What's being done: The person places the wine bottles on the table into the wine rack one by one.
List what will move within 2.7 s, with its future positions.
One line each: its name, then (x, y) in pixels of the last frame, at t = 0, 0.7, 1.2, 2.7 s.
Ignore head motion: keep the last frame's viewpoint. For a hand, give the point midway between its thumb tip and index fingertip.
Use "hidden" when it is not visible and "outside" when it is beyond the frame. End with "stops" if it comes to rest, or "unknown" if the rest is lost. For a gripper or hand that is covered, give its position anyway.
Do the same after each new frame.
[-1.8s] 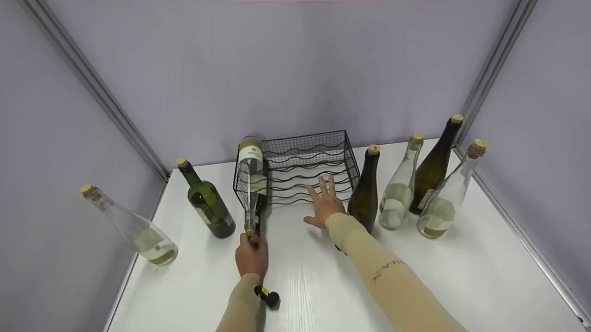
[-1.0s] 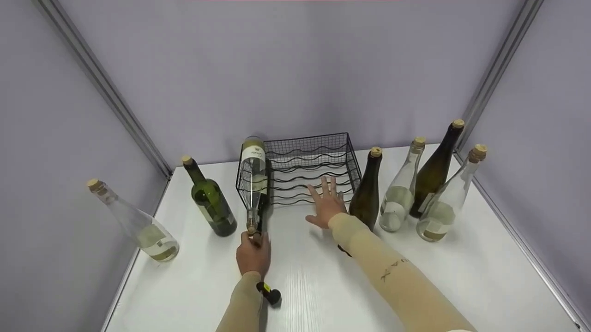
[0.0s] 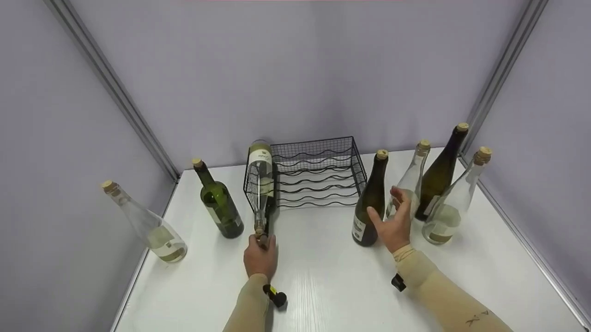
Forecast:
tall tapered dark olive wine bottle: (370, 204) (371, 204) (371, 204) (352, 217)
right hand: (381, 199) (366, 211) (361, 219) (368, 232)

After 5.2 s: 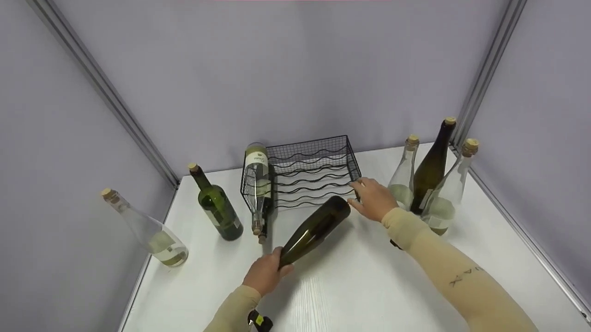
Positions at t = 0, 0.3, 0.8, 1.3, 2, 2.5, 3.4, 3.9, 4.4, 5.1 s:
tall tapered dark olive wine bottle: (311, 233) (303, 226) (292, 213) (289, 200) stops
left hand: (287, 259) (283, 257) (284, 248) (290, 231) (295, 223) (295, 218) (293, 238) (293, 235) (295, 239) (295, 239)
right hand: (348, 192) (354, 178) stops

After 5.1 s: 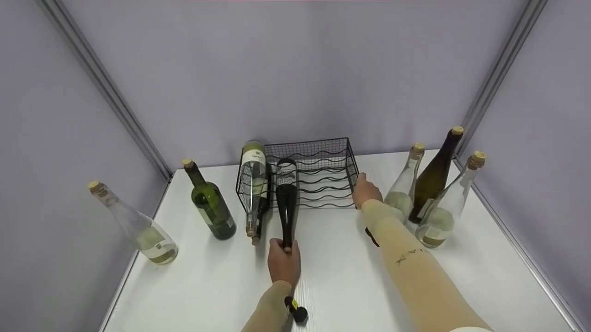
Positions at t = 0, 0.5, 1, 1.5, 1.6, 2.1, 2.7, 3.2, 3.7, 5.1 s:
green shouldered wine bottle with pale label: (211, 205) (211, 205) (211, 205) (211, 205) (211, 205) (211, 205) (214, 204) (214, 215) (211, 227) (270, 212)
left hand: (290, 242) (290, 242) (286, 252) (229, 249) (212, 234) (194, 172) (204, 174) (206, 187) (202, 203) (274, 201)
right hand: (357, 182) (356, 185) (355, 193) (357, 231) (357, 233) (354, 232) (351, 233) (351, 233) (351, 234) (327, 236)

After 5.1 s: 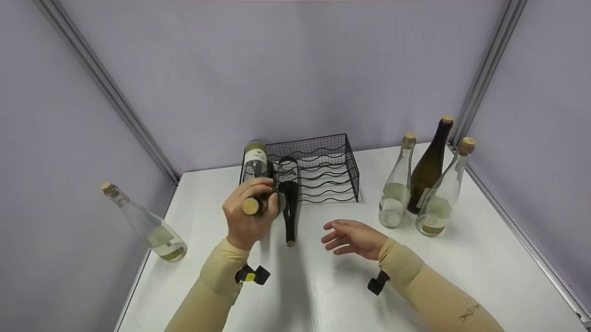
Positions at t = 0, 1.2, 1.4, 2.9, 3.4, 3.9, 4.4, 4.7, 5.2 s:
green shouldered wine bottle with pale label: (269, 202) (336, 234) (335, 231) (339, 221) (341, 212) (343, 206) stops
left hand: (271, 191) (345, 265) (343, 264) (309, 183) stops
right hand: (327, 227) (336, 218) (333, 218) (334, 212) (337, 201) (343, 194) (338, 202) (343, 203) (342, 227)

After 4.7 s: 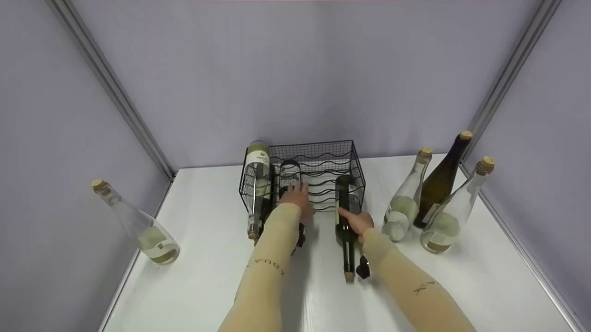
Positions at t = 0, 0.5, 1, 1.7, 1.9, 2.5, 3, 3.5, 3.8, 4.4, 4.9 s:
green shouldered wine bottle with pale label: (346, 217) (347, 218) (348, 219) (347, 207) (347, 202) (345, 191) stops
right hand: (346, 212) (345, 239) (343, 265) (348, 244) (347, 236) (342, 225) (344, 217) stops

